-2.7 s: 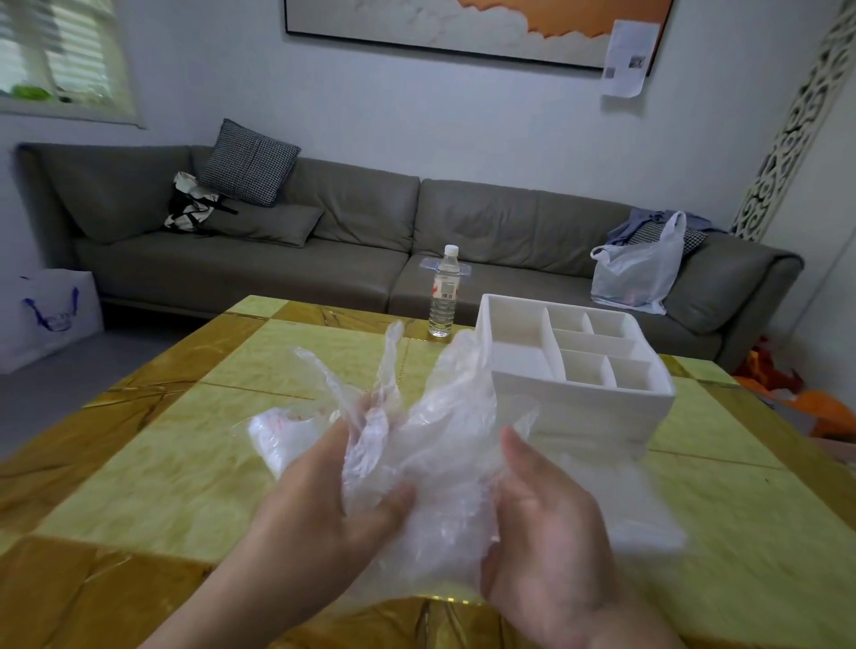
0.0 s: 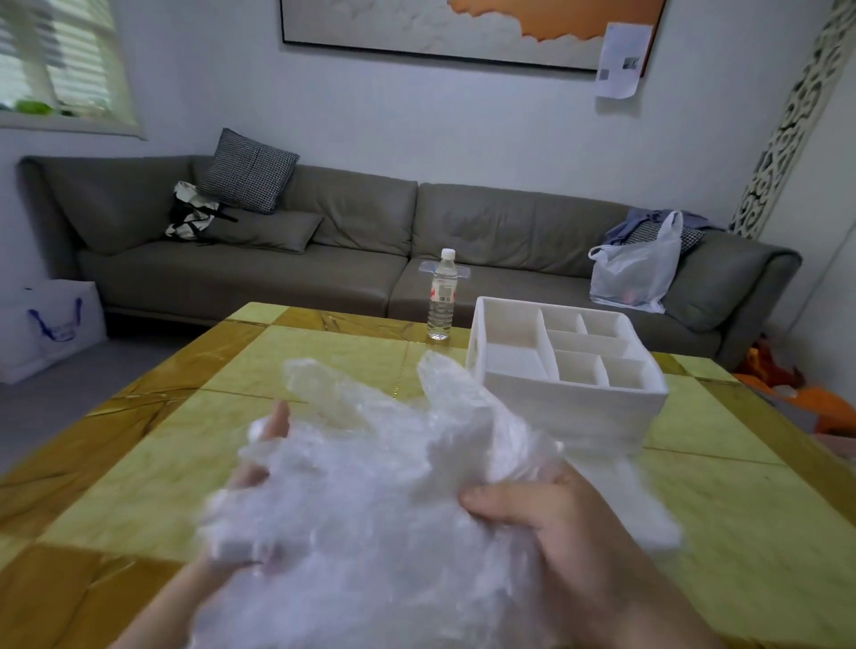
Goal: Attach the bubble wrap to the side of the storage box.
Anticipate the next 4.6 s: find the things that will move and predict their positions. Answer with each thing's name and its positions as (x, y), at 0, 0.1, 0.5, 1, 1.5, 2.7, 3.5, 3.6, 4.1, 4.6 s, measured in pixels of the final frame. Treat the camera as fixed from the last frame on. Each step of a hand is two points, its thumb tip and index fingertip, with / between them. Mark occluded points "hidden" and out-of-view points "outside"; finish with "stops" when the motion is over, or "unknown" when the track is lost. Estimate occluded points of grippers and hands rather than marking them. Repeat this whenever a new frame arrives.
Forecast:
bunch of thin translucent plastic gloves: (381, 515) (413, 503) (456, 486) (599, 390) (557, 468) (587, 510) (572, 518) (570, 515) (577, 504) (540, 462)
right hand: (464, 513)/(429, 475) (475, 510)/(447, 478) (528, 483)/(539, 473) (696, 456)/(674, 429) (633, 495)/(612, 500) (643, 496)/(643, 510) (605, 508)/(586, 502) (598, 501)/(577, 492) (613, 510)/(588, 509) (578, 452)/(553, 456)

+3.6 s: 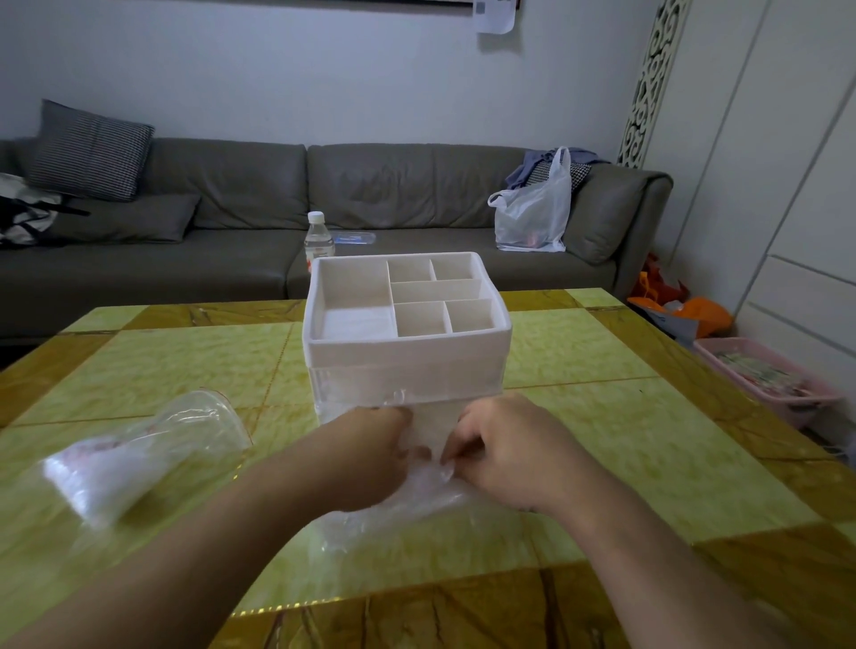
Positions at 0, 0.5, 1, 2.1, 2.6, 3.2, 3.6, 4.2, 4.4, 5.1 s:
bunch of thin translucent plastic gloves: (425, 482) (430, 469) (380, 435) (403, 441) (406, 437) (389, 477) (381, 465) (405, 474) (404, 472) (413, 474)
left hand: (420, 448)/(411, 425) (415, 476)/(429, 484) (439, 575)/(435, 470) (354, 526)/(432, 442) (358, 525)/(423, 458) (404, 532)/(406, 440) (331, 480)/(341, 475) (397, 490)/(390, 500) (384, 490)/(388, 497) (388, 483)/(396, 486)
right hand: (450, 461)/(429, 456) (469, 465)/(447, 470) (414, 416)/(402, 422) (424, 464)/(414, 412) (434, 437)/(400, 423) (379, 413)/(356, 426) (384, 430)/(355, 416) (394, 443)/(362, 413) (389, 441)/(362, 419) (384, 441)/(367, 417)

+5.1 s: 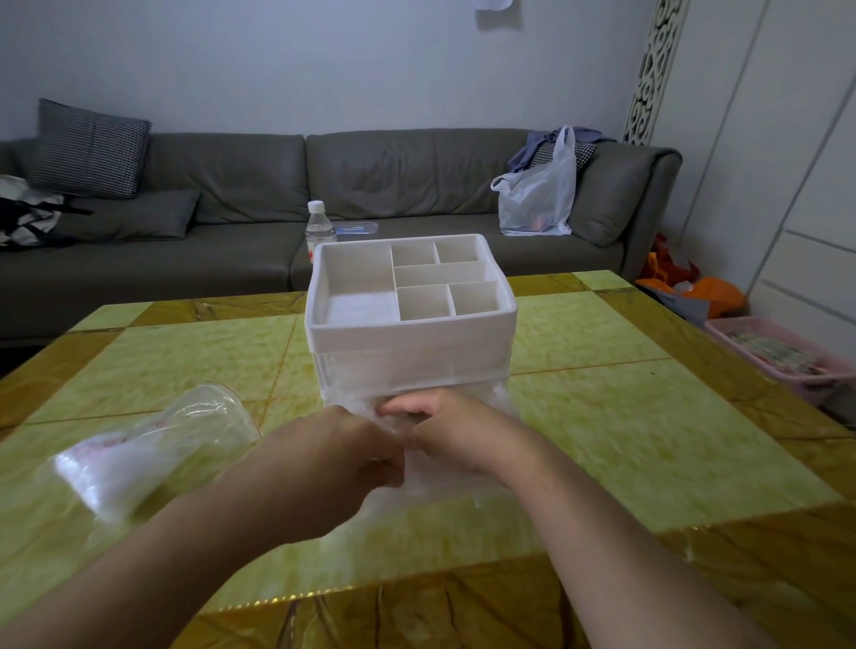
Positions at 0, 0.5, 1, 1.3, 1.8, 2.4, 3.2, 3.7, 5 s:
bunch of thin translucent plastic gloves: (421, 462) (406, 451) (414, 431) (400, 421) (374, 434) (339, 443) (390, 433) (402, 425) (391, 438)
clear plastic drawer: (428, 479) (428, 479) (428, 479) (428, 479) (428, 479) (428, 479) (428, 479) (428, 479) (431, 454)
left hand: (395, 471)/(404, 474) (416, 524)/(419, 484) (357, 562)/(389, 512) (368, 514)/(401, 483) (348, 513)/(385, 456) (319, 544)/(343, 493) (375, 543)/(374, 460) (391, 463)/(390, 487) (379, 464)/(348, 375)
right hand: (391, 429)/(373, 406) (410, 436)/(379, 402) (441, 454)/(444, 408) (432, 453)/(443, 390) (407, 419)/(366, 389) (371, 442)/(354, 429) (426, 409)/(398, 388) (469, 446)/(455, 458) (476, 509)/(485, 375)

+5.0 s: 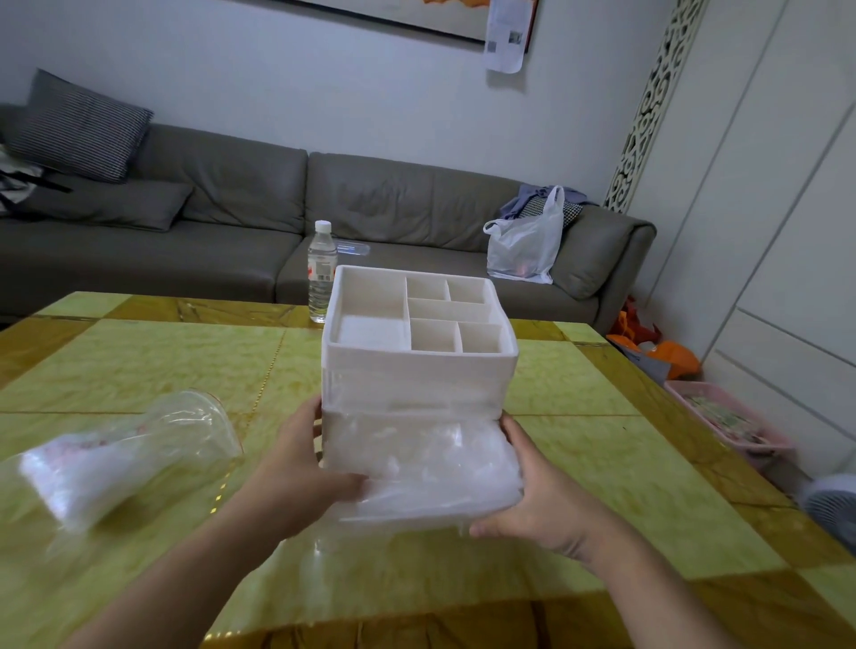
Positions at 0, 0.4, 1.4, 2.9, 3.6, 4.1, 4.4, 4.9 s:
bunch of thin translucent plastic gloves: (421, 455) (421, 455) (421, 455) (400, 475) (397, 476) (388, 483) (389, 482) (354, 516)
white storage box with compartments: (417, 363) (402, 378) (405, 395) stops
clear plastic drawer: (420, 488) (411, 500) (408, 507) (404, 496) (405, 489) (396, 492) (400, 490) (375, 514)
left hand: (376, 495)/(351, 401) (357, 491)/(322, 422) (340, 554)/(322, 428) (396, 491)/(365, 525) (313, 576)/(350, 537) (301, 574)/(328, 517) (313, 573)/(328, 540) (306, 552)/(331, 499)
right hand: (468, 550)/(482, 416) (462, 552)/(480, 440) (454, 549)/(469, 440) (409, 484)/(419, 501) (405, 505)/(439, 507) (406, 497)/(443, 517) (407, 495)/(425, 506) (367, 530)/(326, 457)

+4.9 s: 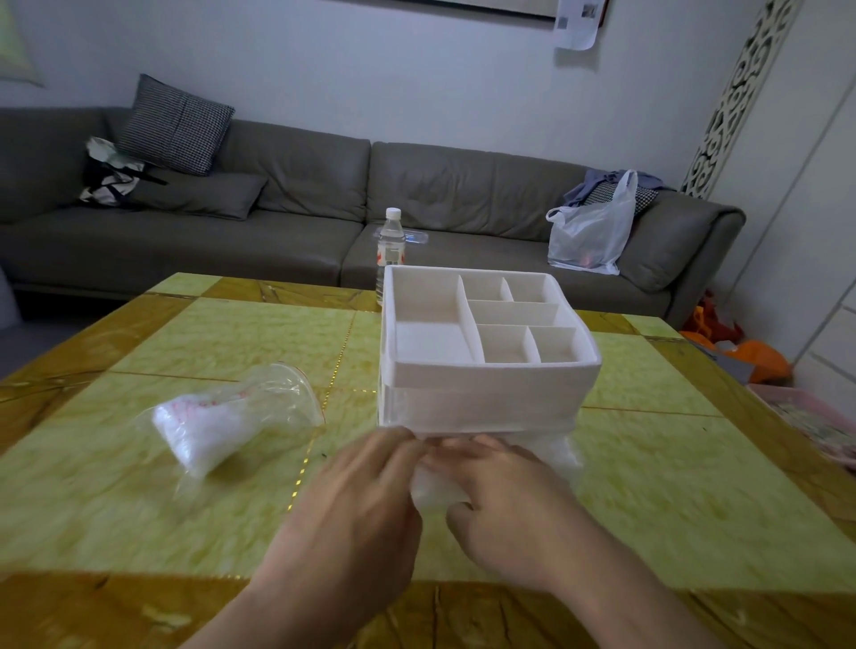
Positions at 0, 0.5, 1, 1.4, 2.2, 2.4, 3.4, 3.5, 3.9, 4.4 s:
bunch of thin translucent plastic gloves: (448, 482) (432, 478) (543, 454) hidden hidden hidden hidden hidden hidden hidden
clear plastic drawer: (448, 488) (440, 489) (456, 488) (479, 468) (497, 467) (493, 462) (495, 461) (494, 460) (498, 467) (486, 465)
left hand: (396, 512)/(419, 467) (376, 488)/(392, 453) (388, 551)/(404, 503) (440, 506)/(411, 487) (425, 527)/(460, 492) (450, 512)/(460, 489) (473, 499)/(451, 491) (473, 503)/(449, 495) (429, 490)/(411, 426) (409, 447)/(391, 428)
right hand: (452, 499)/(411, 429) (454, 506)/(410, 432) (460, 518)/(416, 452) (508, 475)/(488, 436) (495, 472)/(502, 481) (490, 470)/(500, 484) (491, 471)/(498, 486) (489, 471)/(497, 486) (545, 470)/(566, 439) (534, 447)/(558, 425)

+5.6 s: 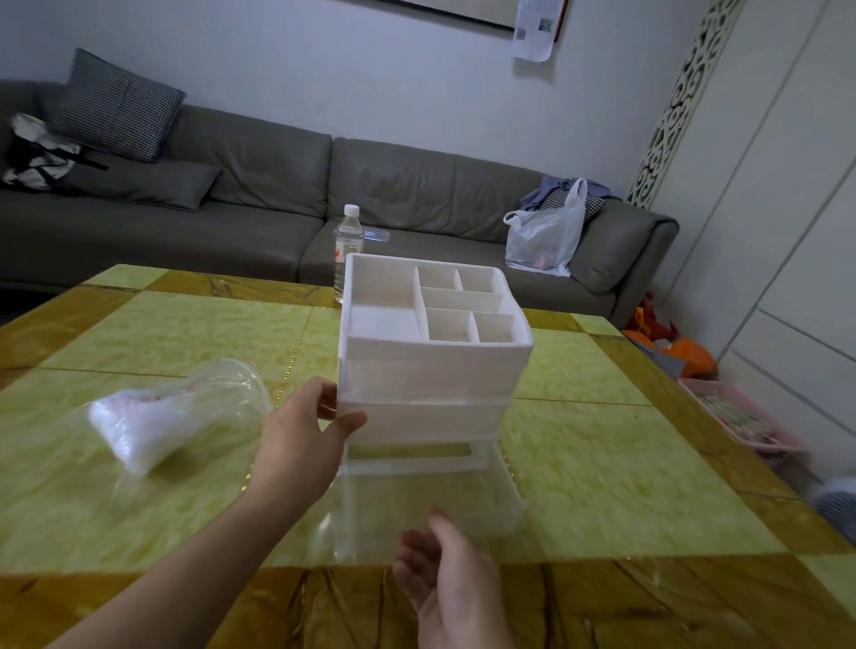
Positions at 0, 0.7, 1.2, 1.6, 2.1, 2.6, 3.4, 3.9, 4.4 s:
clear plastic drawer: (425, 508) (472, 483) stops
clear zip bag with red seal: (179, 411) (179, 411) (273, 413) (325, 442) (317, 456) (308, 474) (344, 485) (347, 492) (197, 393)
white crumpled plastic wad: (139, 427) (191, 416) (228, 409) (278, 422) (273, 426) (280, 451) (329, 464) (328, 479) (395, 425)
left hand: (358, 412)/(350, 402) (187, 454)/(135, 376) (200, 449)/(205, 341) (301, 485)/(219, 341) (238, 414)/(266, 426) (253, 418)/(246, 443) (297, 448)/(298, 451) (277, 433)/(282, 474) (71, 397)/(89, 422)
right hand: (423, 505)/(410, 522) (310, 590)/(326, 598) (384, 438)/(345, 416) (370, 493)/(337, 428) (351, 477)/(325, 431) (299, 496)/(320, 474) (366, 428)/(330, 449) (340, 468)/(348, 469) (405, 434)/(408, 428)

